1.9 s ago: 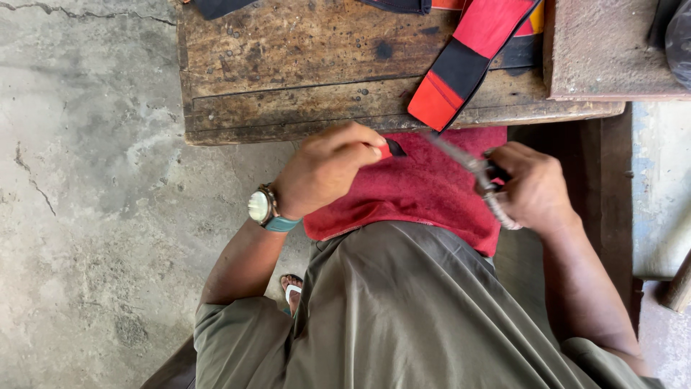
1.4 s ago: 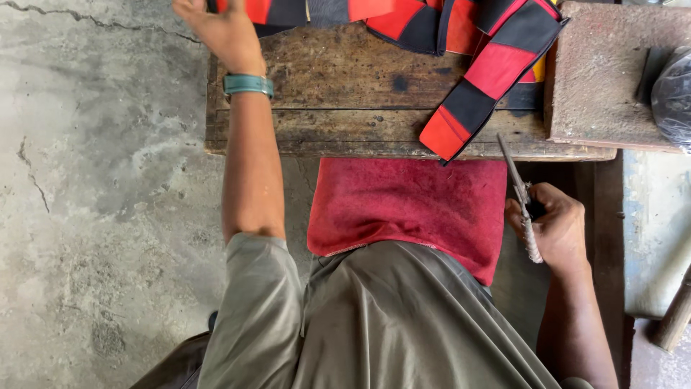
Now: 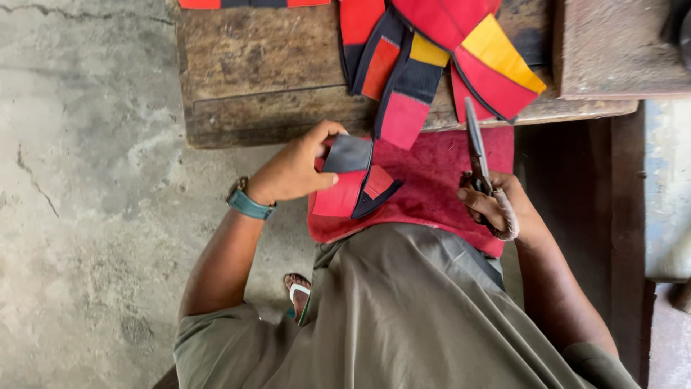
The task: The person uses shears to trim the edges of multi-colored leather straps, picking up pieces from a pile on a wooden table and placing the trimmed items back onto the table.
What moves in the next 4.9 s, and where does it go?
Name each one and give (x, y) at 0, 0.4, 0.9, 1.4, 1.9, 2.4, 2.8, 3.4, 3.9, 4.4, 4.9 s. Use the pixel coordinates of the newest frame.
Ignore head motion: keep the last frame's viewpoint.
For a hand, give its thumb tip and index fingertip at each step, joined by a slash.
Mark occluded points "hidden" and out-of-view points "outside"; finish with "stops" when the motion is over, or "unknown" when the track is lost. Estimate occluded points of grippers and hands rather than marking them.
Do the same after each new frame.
large metal shears with wrapped handles: (482, 175) (448, 116) (535, 72) (645, 17) (422, 196) (412, 190) (404, 187) (400, 196) (406, 198) (414, 205) (411, 192)
pink, black and red leather strap: (345, 188) (333, 207) (306, 214) (320, 203) (328, 220) (316, 204) (315, 206) (316, 210) (315, 211) (321, 212) (323, 210)
red, yellow, black and pink leather strap: (419, 73) (400, 88) (387, 75) (372, 60) (367, 97) (349, 84) (351, 85) (350, 92) (348, 95) (351, 99) (347, 109)
left hand: (338, 178)/(347, 135) (350, 187)/(347, 158) (324, 199)/(329, 181) (337, 177)/(336, 144) (342, 183)/(346, 183) (320, 166)/(318, 167) (322, 175)/(318, 173) (325, 182)/(313, 177) (329, 186)/(320, 184) (332, 189)/(328, 192) (333, 186)/(322, 188)
right hand: (459, 193)/(466, 199) (433, 142)/(467, 128) unknown

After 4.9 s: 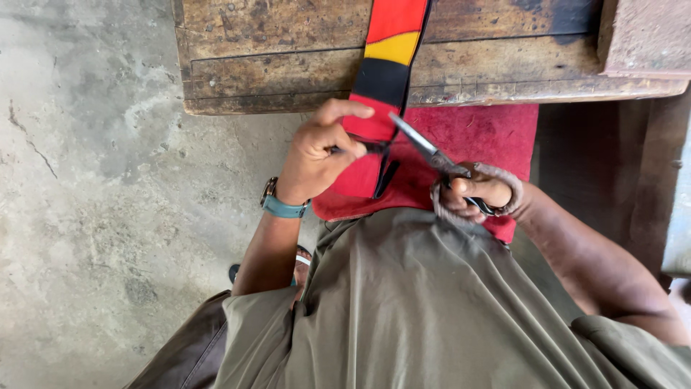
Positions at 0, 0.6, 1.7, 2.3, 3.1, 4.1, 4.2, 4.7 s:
large metal shears with wrapped handles: (443, 163) (455, 152) (458, 151) (465, 150) (491, 186) (489, 190) (489, 191) (515, 182)
pink, black and red leather strap: (362, 175) (345, 188) (355, 192) (345, 199) (360, 208) (408, 176) (416, 178) (431, 188)
red, yellow, black and pink leather strap: (388, 62) (389, 65) (392, 71) (391, 70) (414, 74) stops
left hand: (363, 151)/(352, 153) (372, 138)/(364, 129) (382, 144)/(384, 120) (377, 150)/(378, 124) (378, 174)/(369, 167) (375, 170)/(387, 171) (381, 169)/(392, 171) (398, 172)/(402, 169)
right hand: (451, 185)/(460, 203) (462, 167)/(484, 146) (475, 156)/(492, 140) (498, 147)/(504, 143) (484, 208)/(491, 193) (491, 206)/(501, 183) (494, 206)/(504, 181) (514, 189)/(527, 177)

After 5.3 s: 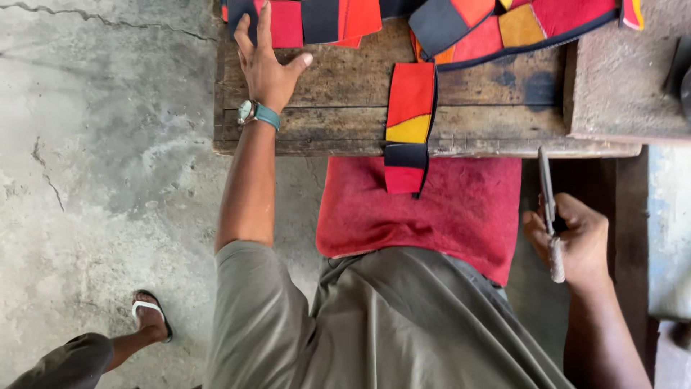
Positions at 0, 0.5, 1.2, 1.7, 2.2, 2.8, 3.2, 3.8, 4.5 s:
large metal shears with wrapped handles: (550, 214) (525, 216) (506, 133) (387, 86) (563, 56) (469, 210) (463, 212) (459, 209) (473, 213)
pink, black and red leather strap: (286, 24) (272, 29) (272, 29) (272, 29) (272, 29) hidden hidden hidden hidden
red, yellow, black and pink leather strap: (409, 128) (419, 136) (353, 226) (355, 251) (389, 217) (397, 201) (402, 202) (403, 202) (402, 207)
cream, purple, red and black leather strap: hidden hidden (396, 111) (398, 149) (448, 91) (453, 96) stops
orange, pink and tan leather strap: (507, 30) (507, 30) (507, 30) (507, 30) (512, 95) stops
left hand: (298, 52)/(252, 9) (434, 112)/(399, 69) (371, 212)/(381, 192) (375, 249)/(386, 235) (410, 181)/(415, 166) (400, 177)/(400, 171) (399, 177)/(398, 171) (398, 178)/(397, 170) (400, 181)/(400, 162)
right hand: (530, 210)/(546, 222) (500, 222)/(515, 233) (468, 154)/(497, 157) (398, 92)/(407, 67) (550, 58)/(569, 63) (480, 221)/(479, 245) (472, 220)/(477, 247) (474, 211)/(472, 245) (467, 225)/(490, 210)

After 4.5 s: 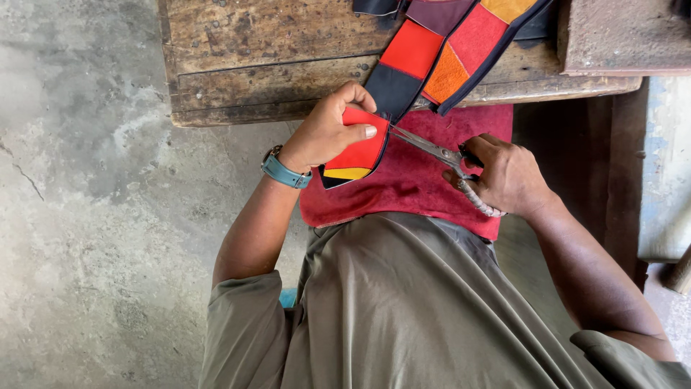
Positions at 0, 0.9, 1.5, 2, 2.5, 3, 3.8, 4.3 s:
large metal shears with wrapped handles: (453, 161) (439, 97) (409, 163) (470, 143) (469, 146) (476, 154) (438, 159) (480, 167)
red, yellow, black and pink leather strap: (354, 159) (363, 165) (364, 168) (363, 163) (370, 169) (378, 160) stops
left hand: (372, 132)/(371, 111) (389, 145)/(387, 122) (388, 134)/(386, 117) (381, 132)/(383, 109) (388, 131)/(392, 104) (393, 111)/(391, 106) (391, 108)/(387, 107) (378, 140)/(375, 132)
right hand: (447, 174)/(471, 156) (404, 137)/(427, 124) (419, 163)/(420, 146) (487, 151)/(505, 134) (488, 148)/(505, 140) (472, 172)/(489, 171) (449, 174)/(448, 200) (465, 187)/(480, 198)

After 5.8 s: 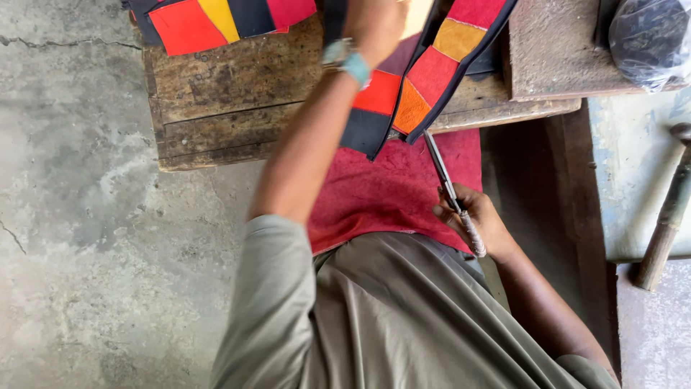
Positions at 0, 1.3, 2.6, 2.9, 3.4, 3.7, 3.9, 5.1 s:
large metal shears with wrapped handles: (453, 200) (340, 29) (407, 182) (407, 179) (411, 166) (402, 180) (404, 180) (417, 179)
cream, purple, red and black leather strap: (387, 70) (305, 245) (336, 165) (326, 181) (328, 180) (330, 177) (332, 175) (328, 184)
purple, yellow and red leather strap: hidden (349, 165) (362, 88) stops
left hand: (409, 2)/(402, 3) (317, 239)/(322, 223) (343, 159)/(344, 155) (341, 160)/(339, 154) (343, 160)/(340, 156) (342, 158)/(341, 153) (342, 158)/(341, 153) (335, 148)/(334, 134)
right hand: (439, 212)/(447, 210) (354, 45)/(364, 32) (415, 192)/(422, 214) (419, 185)/(425, 210) (426, 170)/(425, 202) (420, 182)/(421, 215) (421, 181)/(423, 214) (425, 194)/(436, 176)

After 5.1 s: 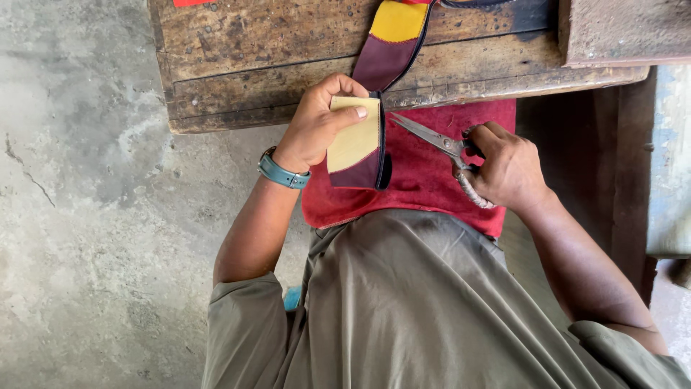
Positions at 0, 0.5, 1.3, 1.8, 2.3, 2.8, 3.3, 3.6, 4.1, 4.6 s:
large metal shears with wrapped handles: (451, 147) (443, 142) (467, 148) (440, 78) (485, 135) (432, 90) (475, 134) (463, 130) (506, 119) (469, 118)
cream, purple, red and black leather strap: (356, 151) (359, 151) (360, 147) (373, 160) (367, 150) (377, 162) (362, 150) (364, 154) (373, 159) (372, 151)
purple, yellow and red leather strap: (393, 41) (393, 39) (394, 38) (399, 42) (402, 39) (400, 46) (400, 40) (402, 46) (402, 36) (400, 25)
left hand: (364, 112)/(363, 96) (367, 110)/(366, 97) (369, 103)/(365, 93) (393, 130)/(389, 108) (382, 121)/(380, 95) (396, 131)/(392, 107) (374, 123)/(378, 98) (382, 129)/(388, 107) (386, 124)/(381, 113) (381, 109)/(380, 105)
right hand: (459, 164)/(473, 144) (452, 159)/(460, 142) (447, 149)/(462, 139) (412, 108)/(432, 92) (455, 156)/(484, 155) (407, 114)/(435, 105) (485, 147)/(505, 129) (481, 136)/(494, 121) (500, 135)/(522, 129) (472, 132)/(492, 110)

